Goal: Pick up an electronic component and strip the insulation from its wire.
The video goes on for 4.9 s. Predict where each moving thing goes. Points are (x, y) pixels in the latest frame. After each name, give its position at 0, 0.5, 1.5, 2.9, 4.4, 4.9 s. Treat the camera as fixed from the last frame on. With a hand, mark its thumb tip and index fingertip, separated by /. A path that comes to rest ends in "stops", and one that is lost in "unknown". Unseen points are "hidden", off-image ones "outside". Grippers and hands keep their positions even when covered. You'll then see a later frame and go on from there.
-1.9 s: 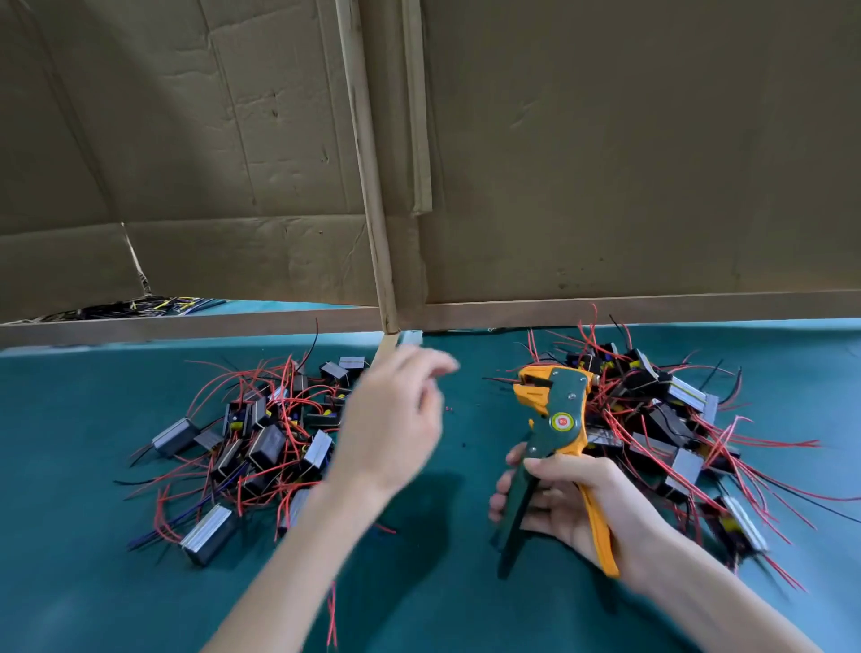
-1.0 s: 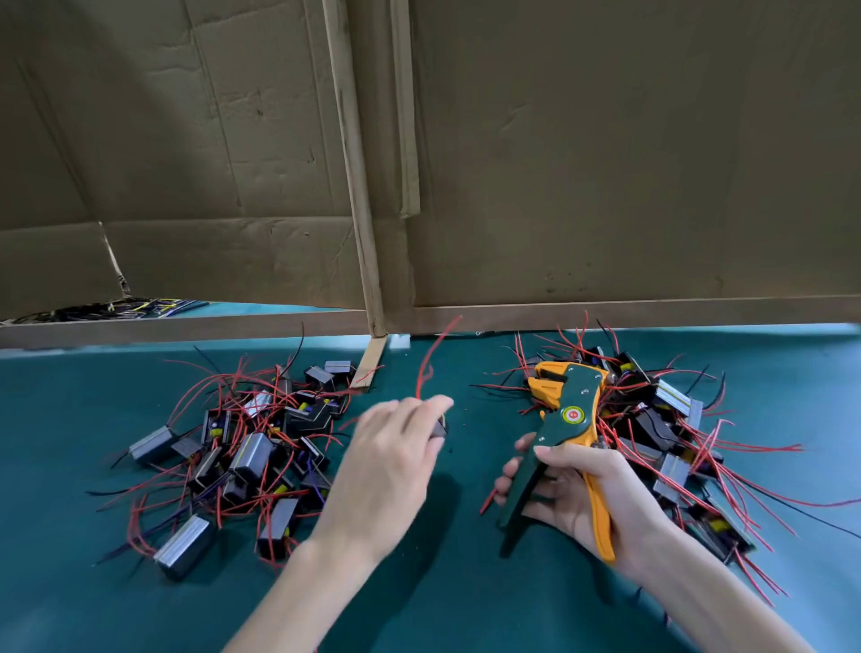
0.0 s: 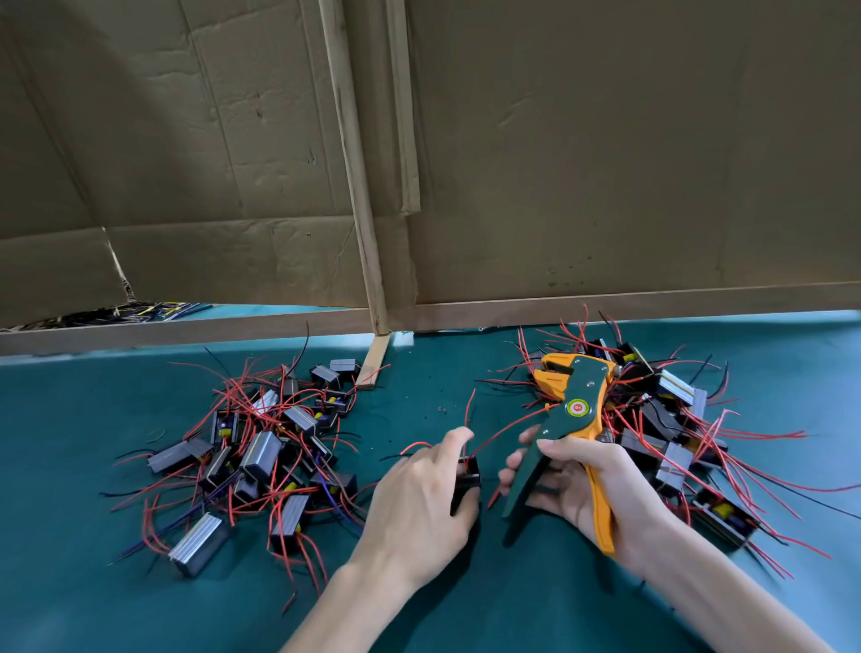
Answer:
green and orange wire stripper: (574, 417) (578, 417) (598, 409) (526, 468) (535, 452) (529, 465)
small black wired component: (465, 474) (459, 469) (394, 453) (417, 477) (437, 483) (419, 465)
left hand: (481, 475)/(473, 421) (439, 435)/(421, 456) (378, 393)/(393, 396) (445, 403)/(451, 420) (457, 430)/(443, 428) (444, 416)/(448, 409)
right hand: (536, 454)/(513, 447) (537, 454)/(517, 444) (550, 437)/(530, 422) (485, 531)/(472, 513) (491, 515)/(474, 500) (499, 547)/(481, 525)

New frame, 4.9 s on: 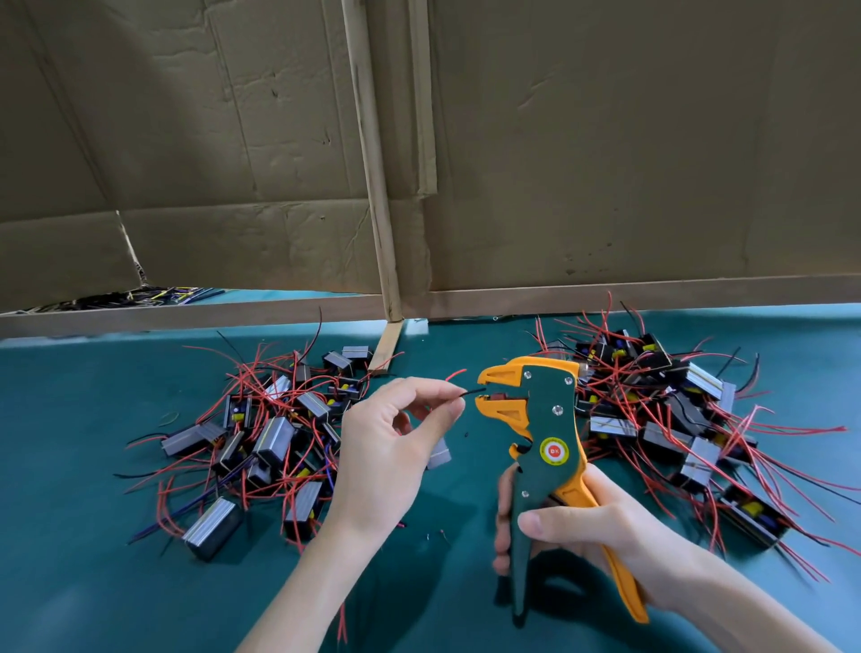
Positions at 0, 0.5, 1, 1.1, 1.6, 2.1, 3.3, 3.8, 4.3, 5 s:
green and orange wire stripper: (553, 456) (554, 459) (554, 464) (554, 464) (553, 467) (556, 467) (572, 429) (570, 435) (568, 442) (557, 433)
small black wired component: (437, 454) (436, 449) (434, 447) (435, 448) (434, 447) (433, 446) (430, 412) (707, 297) (655, 348) (655, 348)
left hand: (463, 404)/(469, 397) (461, 403)/(477, 394) (466, 404)/(479, 402) (465, 406)/(478, 404) (466, 405)/(479, 403) (466, 405)/(478, 408) (438, 359)/(446, 356) (698, 264)/(708, 261) (599, 357)/(628, 352) (305, 412)/(319, 391)
right hand: (522, 540)/(501, 517) (580, 519)/(548, 487) (518, 536)/(498, 506) (518, 527)/(502, 504) (511, 522)/(496, 505) (511, 524)/(505, 511) (531, 477)/(508, 472) unknown

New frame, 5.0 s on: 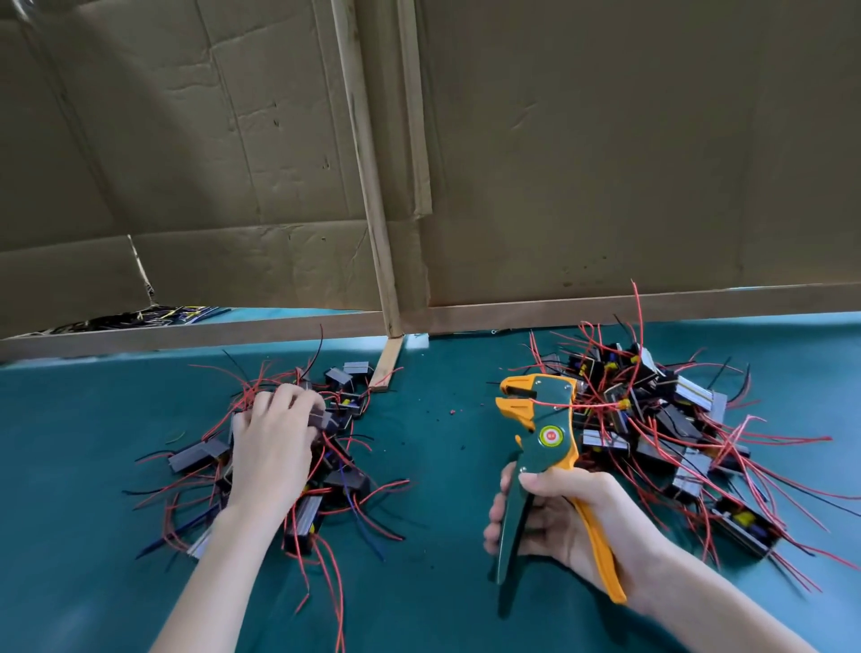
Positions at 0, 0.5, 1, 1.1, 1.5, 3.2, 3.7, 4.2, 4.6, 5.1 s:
green and orange wire stripper: (548, 447) (572, 433) (576, 432) (576, 433) (563, 436) hidden hidden hidden (544, 469) (542, 464)
small black wired component: (318, 420) (439, 407) (437, 476) (439, 480) (441, 483) hidden hidden hidden (421, 484) (417, 488)
left hand: (306, 429)/(320, 407) (443, 403)/(439, 402) (440, 461)/(450, 411) (442, 464)/(454, 414) (434, 443)/(444, 429) unknown
right hand: (516, 494)/(495, 497) (533, 473)/(511, 474) (540, 470)/(517, 469) (538, 469)/(515, 469) (528, 480)/(507, 484) unknown

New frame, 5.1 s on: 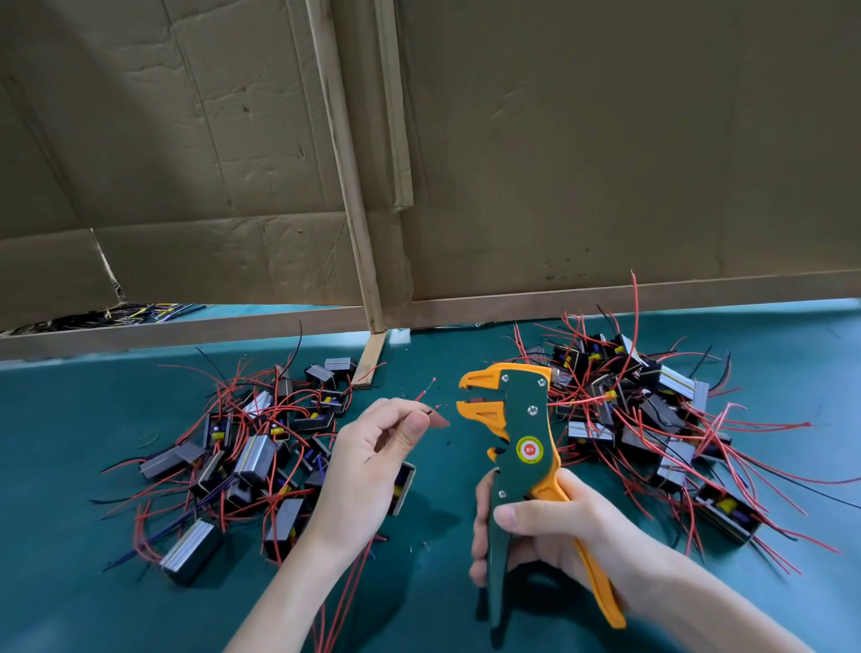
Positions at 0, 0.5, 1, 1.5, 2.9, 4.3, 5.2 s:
green and orange wire stripper: (527, 458) (535, 446) (526, 460) (522, 469) (525, 483) (536, 437) (545, 424)
small black wired component: (400, 487) (407, 495) (397, 472) (394, 481) (385, 478) hidden hidden
left hand: (427, 410)/(449, 420) (417, 446)/(445, 433) (422, 406)/(432, 408) (430, 419)/(446, 424) (433, 417)/(448, 427) (599, 323)/(602, 295) (331, 434)/(328, 413)
right hand: (489, 525)/(474, 516) (491, 504)/(479, 499) (488, 523)/(478, 517) (489, 535)/(475, 523) (470, 537)/(487, 535) (527, 428)/(488, 446) (527, 423)/(500, 424)

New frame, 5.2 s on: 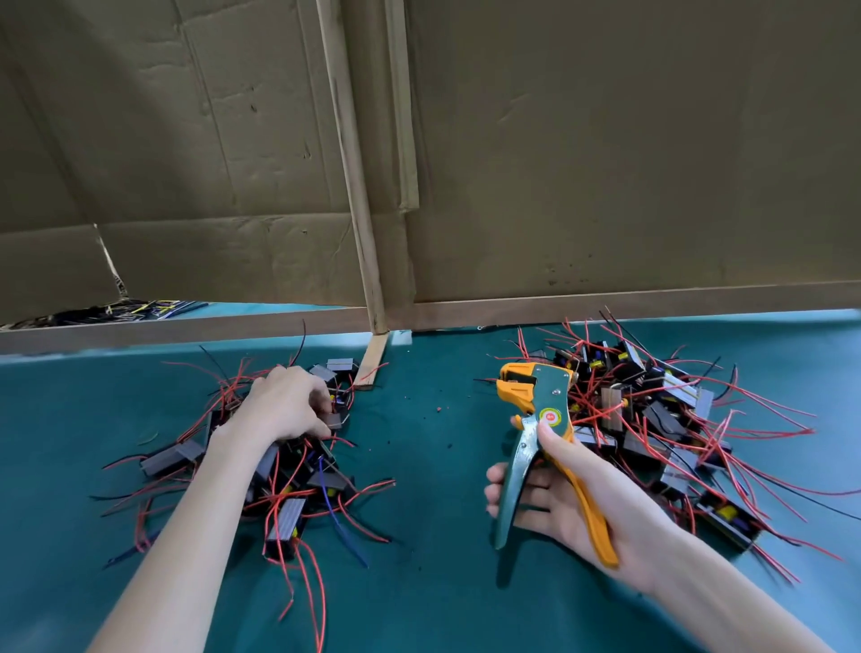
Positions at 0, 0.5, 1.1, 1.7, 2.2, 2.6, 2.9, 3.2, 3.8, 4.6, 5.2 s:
green and orange wire stripper: (548, 428) (553, 426) (551, 426) (547, 425) (541, 427) (544, 426) (541, 429) (539, 433) (560, 434) (563, 422) (564, 421)
small black wired component: (324, 421) (448, 445) (458, 424) (445, 402) (430, 393) (435, 402) (435, 405) (429, 407) (436, 415) (444, 433) (448, 444)
left hand: (332, 435)/(330, 413) (453, 467)/(443, 429) (463, 407)/(462, 411) (444, 375)/(442, 377) (451, 364)/(457, 356) (464, 376)/(460, 367) (467, 379)/(473, 375) (464, 386)/(472, 378) (468, 392)/(470, 389) (476, 424)/(471, 428) (462, 419)/(475, 420)
right hand: (531, 427)/(502, 428) (522, 444)/(513, 435) (523, 450)/(513, 436) (515, 456)/(507, 437) (511, 461)/(505, 444) (510, 475)/(499, 437) (505, 481)/(497, 438) (500, 483)/(494, 439) (498, 474)/(526, 500) (517, 455)/(501, 453) (521, 455)/(507, 456)

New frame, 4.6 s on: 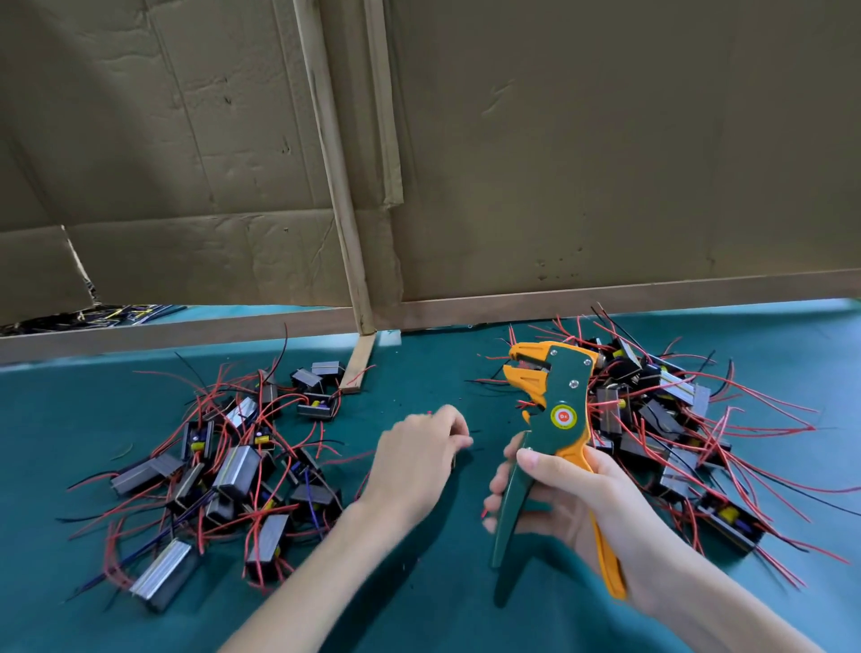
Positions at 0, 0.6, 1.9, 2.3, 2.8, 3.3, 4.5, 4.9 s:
green and orange wire stripper: (560, 427) (560, 426) (541, 451) (547, 452) (557, 446) (538, 452) (543, 464) (543, 450)
small black wired component: (434, 441) (439, 452) (429, 418) (430, 418) (437, 425) (428, 420) (421, 429) (444, 411)
left hand: (468, 428)/(463, 433) (453, 424)/(467, 425) (468, 389)/(476, 399) (470, 387)/(477, 398) (469, 395)/(481, 405) (460, 389)/(470, 399) (461, 403)/(470, 412) (455, 379)/(474, 381)
right hand: (512, 465)/(495, 461) (516, 464)/(501, 465) (498, 508)/(489, 502) (493, 507)/(495, 510) (478, 503)/(505, 512) (490, 509)/(484, 507) (487, 519)/(498, 514) (491, 512)/(486, 502)

